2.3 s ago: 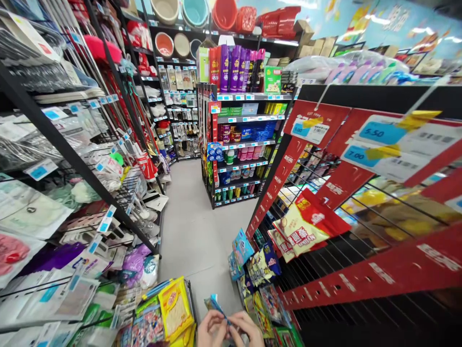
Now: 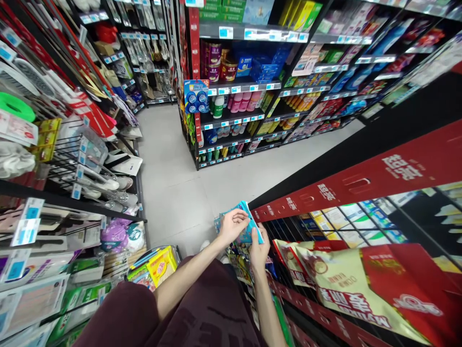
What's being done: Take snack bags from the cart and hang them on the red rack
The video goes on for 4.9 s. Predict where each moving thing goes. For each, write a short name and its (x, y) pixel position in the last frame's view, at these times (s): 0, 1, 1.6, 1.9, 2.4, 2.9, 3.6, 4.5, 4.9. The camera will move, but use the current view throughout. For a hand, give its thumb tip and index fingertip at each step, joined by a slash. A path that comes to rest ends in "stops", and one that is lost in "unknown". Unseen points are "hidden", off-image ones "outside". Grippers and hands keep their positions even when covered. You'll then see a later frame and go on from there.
blue Peppa Pig snack bag: (243, 224) (245, 222) (240, 222) (239, 225) (228, 226) (233, 222) (229, 228) (225, 234) (233, 234)
left hand: (251, 219)/(249, 217) (250, 216)/(251, 212) (234, 222)/(235, 214) (231, 226)/(226, 219) (214, 222)/(203, 212) (216, 218)/(205, 208) (214, 230)/(212, 222) (213, 233)/(212, 226) (235, 216)/(239, 212)
right hand: (254, 230)/(251, 231) (255, 226)/(253, 228) (245, 232)/(249, 230) (244, 238)/(246, 237) (244, 243)/(245, 235) (236, 320)/(231, 307) (255, 282)/(254, 263) (235, 240)/(235, 237) (246, 236)/(246, 234)

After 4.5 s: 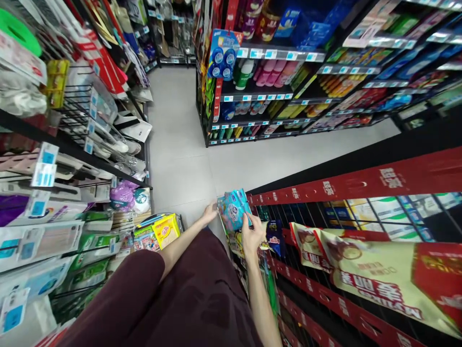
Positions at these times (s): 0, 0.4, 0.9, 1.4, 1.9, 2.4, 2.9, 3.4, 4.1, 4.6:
blue Peppa Pig snack bag: (235, 209) (244, 211) (247, 206) (248, 205) (248, 204) (248, 204) (247, 205) (247, 204) (243, 201) (244, 201)
left hand: (221, 207)/(220, 201) (248, 194)/(253, 190) (254, 201)/(257, 201) (255, 202)/(259, 200) (255, 202)/(259, 200) (258, 203)/(258, 203) (256, 201)/(259, 202) (256, 201)/(257, 201) (252, 202)/(254, 202) (253, 202)/(255, 201)
right hand: (247, 216)/(246, 213) (257, 214)/(257, 213) (260, 208)/(260, 207) (260, 208)/(260, 208) (261, 208)/(261, 209) (260, 208)/(260, 209) (261, 208)/(260, 209) (261, 208)/(261, 209) (255, 205)/(267, 204) (252, 205)/(263, 202)

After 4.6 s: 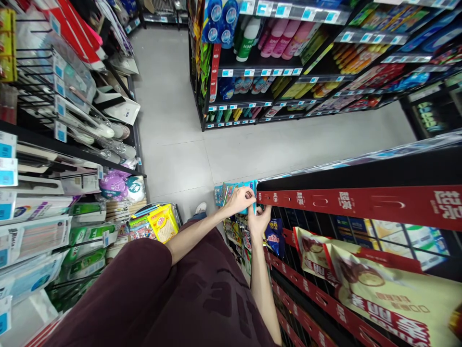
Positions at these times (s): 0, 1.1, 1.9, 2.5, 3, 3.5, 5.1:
blue Peppa Pig snack bag: hidden hidden hidden hidden hidden (145, 323) (146, 295)
left hand: (252, 199)/(254, 198) (253, 200)/(254, 201) (252, 202)/(254, 203) (246, 202)/(248, 199) (225, 222)/(229, 225) (195, 270)/(197, 271) (161, 296)/(163, 295)
right hand: (251, 203)/(263, 198) (258, 202)/(258, 203) (257, 205)/(259, 201) (250, 211)/(262, 204) (222, 244)/(225, 228) (217, 293)/(215, 280) (218, 295)/(221, 292)

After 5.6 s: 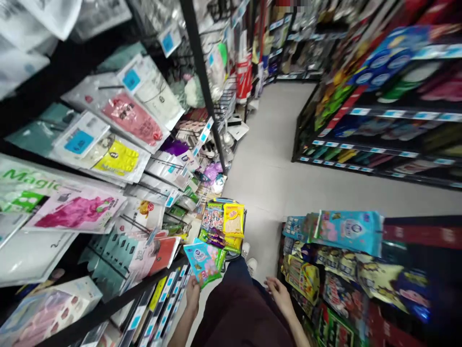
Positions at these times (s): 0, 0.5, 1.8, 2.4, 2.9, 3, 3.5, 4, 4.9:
blue Peppa Pig snack bag: (231, 262) (291, 279) outside hidden outside outside outside outside outside
right hand: (268, 280)/(265, 280) (289, 283)/(279, 266) outside outside outside outside outside outside outside

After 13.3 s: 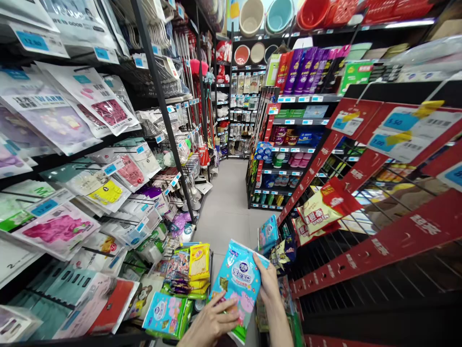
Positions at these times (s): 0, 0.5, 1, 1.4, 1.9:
blue Peppa Pig snack bag: (238, 286) (250, 253) (264, 225) (270, 215) (272, 212)
left hand: (232, 327)/(245, 324) (246, 267)/(257, 260) (266, 216)/(273, 213) (275, 208)/(277, 209) (280, 206)/(279, 207)
right hand: (253, 256)/(251, 258) (262, 242)/(260, 244) (274, 223)/(275, 226) (279, 215)/(280, 218) (282, 212)/(285, 215)

